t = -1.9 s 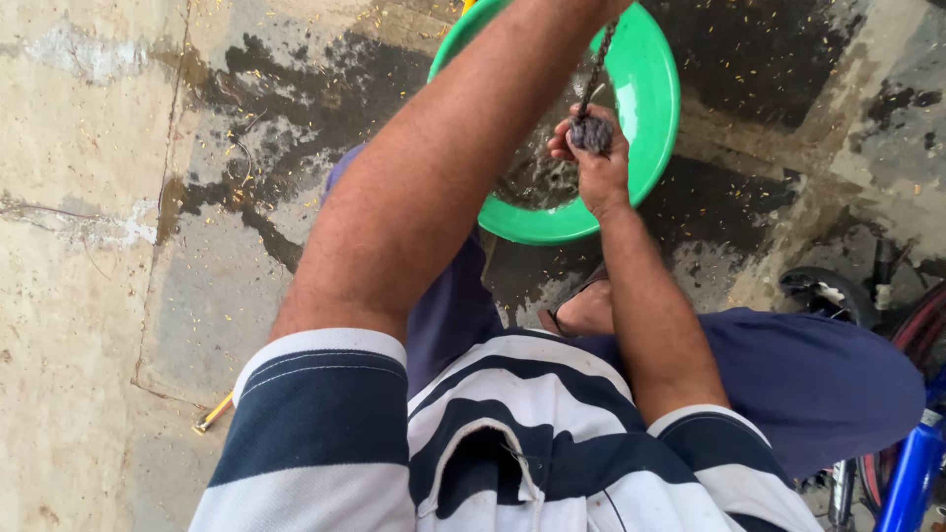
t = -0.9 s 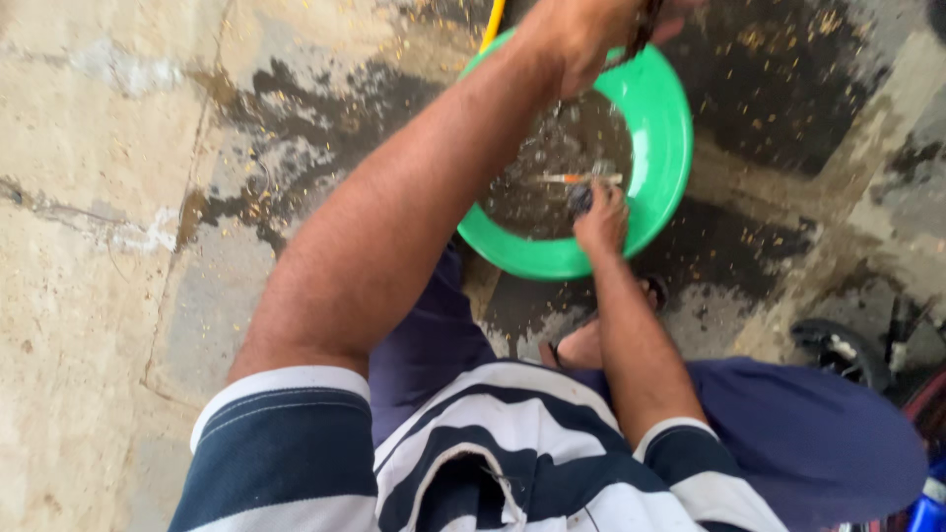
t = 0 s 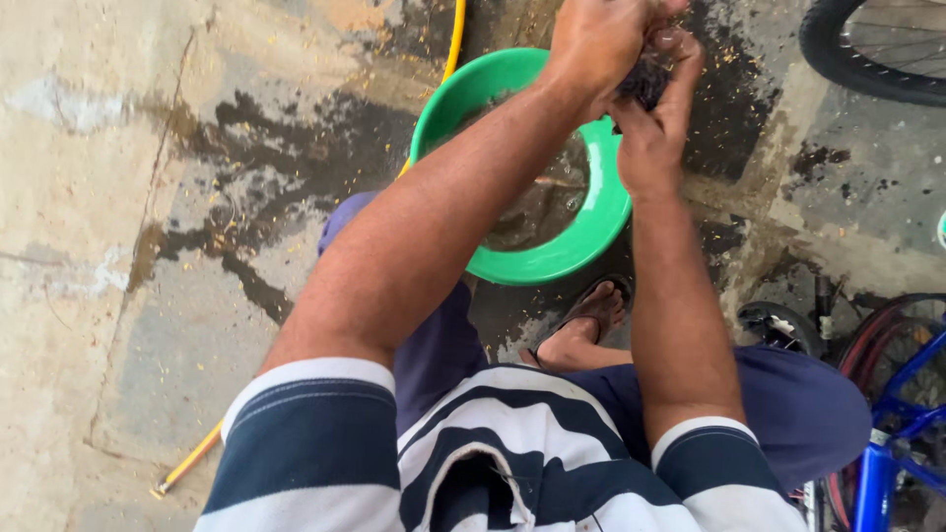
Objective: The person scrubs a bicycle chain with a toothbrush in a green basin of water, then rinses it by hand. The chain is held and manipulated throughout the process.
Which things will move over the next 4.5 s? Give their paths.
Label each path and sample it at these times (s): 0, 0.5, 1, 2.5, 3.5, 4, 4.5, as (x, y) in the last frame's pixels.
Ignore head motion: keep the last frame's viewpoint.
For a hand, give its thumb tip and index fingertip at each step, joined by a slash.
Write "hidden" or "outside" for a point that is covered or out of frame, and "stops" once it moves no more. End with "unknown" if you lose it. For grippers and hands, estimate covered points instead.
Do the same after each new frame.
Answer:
dark metal bicycle chain: (650, 44) (587, 119) (565, 124) hidden (572, 91) (565, 93) (575, 95)
dark purple-grey rag: (643, 83) (585, 146) (586, 155) (595, 122) (564, 124) (557, 163) (639, 125)
right hand: (620, 93)/(660, 46) (565, 148)/(566, 131) (577, 151)/(583, 133) (646, 133)/(629, 104) (556, 110)/(555, 92) (551, 168)/(550, 143) (637, 124)/(639, 105)

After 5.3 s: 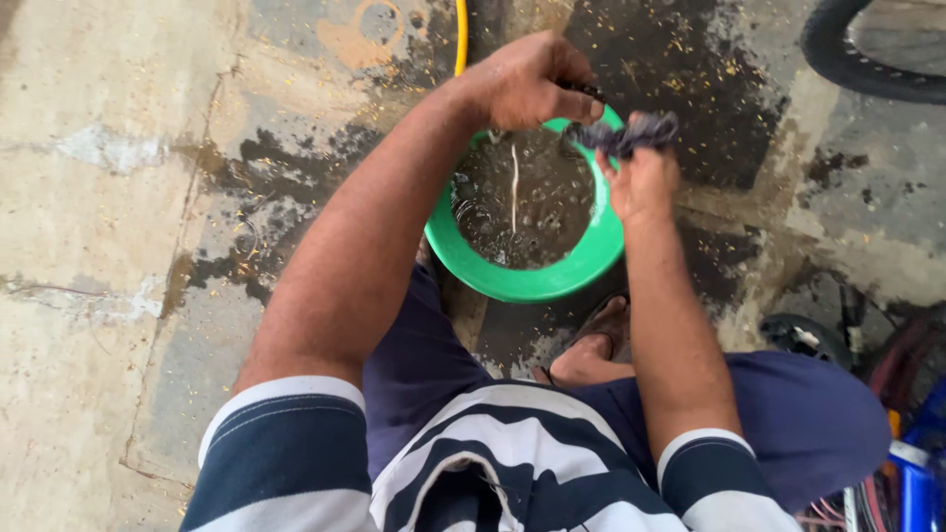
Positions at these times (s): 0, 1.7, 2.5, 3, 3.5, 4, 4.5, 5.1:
dark metal bicycle chain: (582, 92) (570, 110) (597, 104) (605, 16) (615, 59) (535, 107) (532, 105) (563, 126)
dark purple-grey rag: (627, 136) (589, 156) (605, 151) (563, 230) (601, 83) (534, 150) (543, 189) (604, 80)
left hand: (592, 115)/(571, 108) (585, 52)/(565, 64) (616, 122)/(610, 105) outside/(591, 34) outside/(621, 10) (550, 49)/(550, 49) (510, 43)/(502, 49) (570, 195)/(550, 204)
right hand: (628, 130)/(637, 109) (594, 150)/(593, 141) (610, 113)/(598, 123) (551, 205)/(545, 187) (590, 78)/(591, 12) (516, 150)/(517, 147) (523, 187)/(524, 172) (576, 87)/(592, 71)

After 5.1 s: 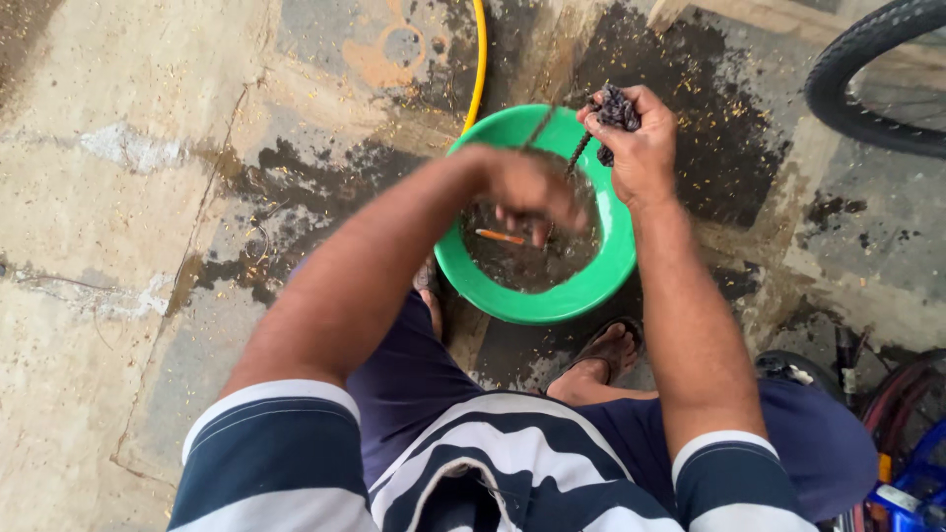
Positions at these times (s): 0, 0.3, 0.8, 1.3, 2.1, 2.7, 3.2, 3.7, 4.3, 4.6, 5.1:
dark metal bicycle chain: (573, 155) (568, 135) (556, 155) (561, 130) (616, 80) (718, 73) (569, 198) hidden hidden hidden hidden
dark purple-grey rag: (615, 115) (626, 131) (593, 145) (607, 120) hidden hidden hidden (666, 142) hidden hidden hidden
left hand: (578, 222)/(556, 229) (539, 216)/(536, 125) (579, 107)/(567, 135) (572, 137)/(573, 98) (623, 98)/(618, 64) (708, 85)/(706, 51) (666, 92)/(669, 76) (633, 136)/(630, 125) (634, 130)/(645, 110) (624, 127)/(629, 109) (618, 112)/(618, 103)
right hand: (588, 120)/(604, 106) (593, 133)/(618, 124) (584, 131)/(588, 128) (592, 116)/(603, 105) (546, 262)/(545, 237) (546, 260)/(541, 251) (538, 269)/(535, 258) (621, 164)/(677, 111) (564, 143)/(592, 128) (546, 154)/(573, 133) (541, 273)/(537, 242)

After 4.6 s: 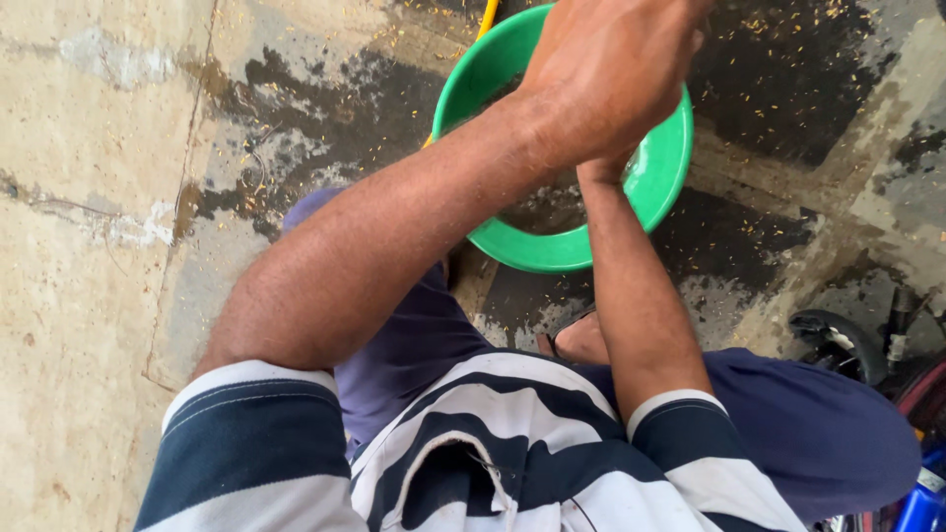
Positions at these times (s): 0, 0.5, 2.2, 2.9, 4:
dark metal bicycle chain: hidden hidden (605, 108) (651, 35) (627, 106)
dark purple-grey rag: hidden hidden (668, 120) (695, 66) (646, 125)
left hand: (674, 43)/(685, 16) (670, 20)/(671, 8) unknown
right hand: (576, 72)/(612, 44) (563, 211)/(561, 175) (633, 100)/(644, 83) (655, 58)/(676, 32) (606, 123)/(630, 104)

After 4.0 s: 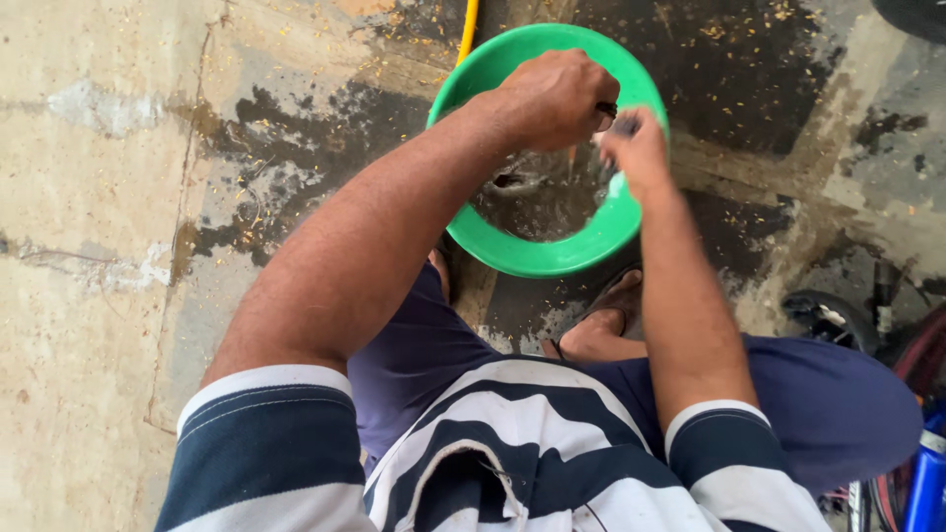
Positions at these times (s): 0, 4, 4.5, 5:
dark metal bicycle chain: (605, 112) hidden (585, 149) (657, 33)
dark purple-grey rag: (624, 130) (611, 136) (567, 195) hidden
right hand: (586, 131)/(607, 112) (574, 137)/(588, 121) (540, 193)/(547, 180) (569, 217)/(558, 184)

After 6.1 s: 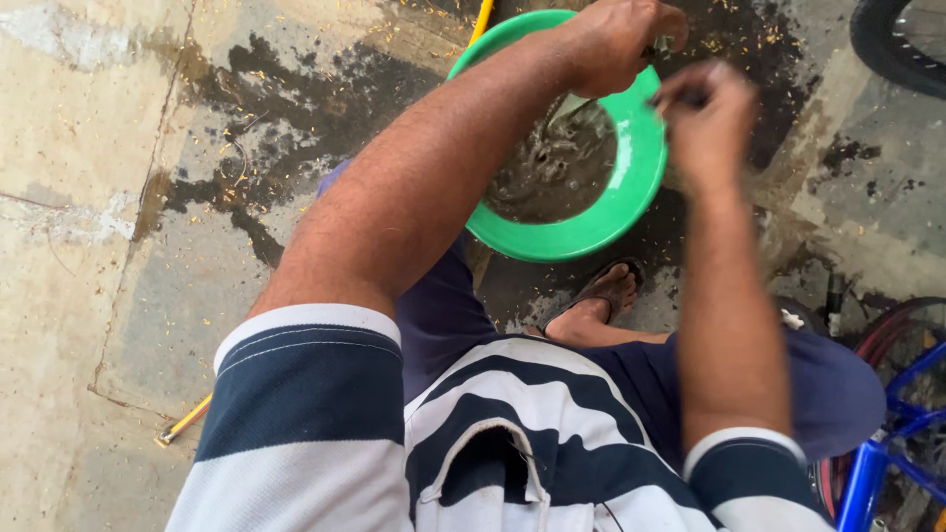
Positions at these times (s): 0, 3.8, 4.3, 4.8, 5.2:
dark metal bicycle chain: (650, 53) hidden hidden (626, 105) (696, 29)
dark purple-grey rag: (687, 98) (553, 198) stops
left hand: (651, 63)/(682, 44) (557, 49)/(552, 13) unknown
right hand: (658, 100)/(665, 86) (563, 162)/(569, 131) (574, 158)/(569, 141) (689, 80)/(684, 60) outside

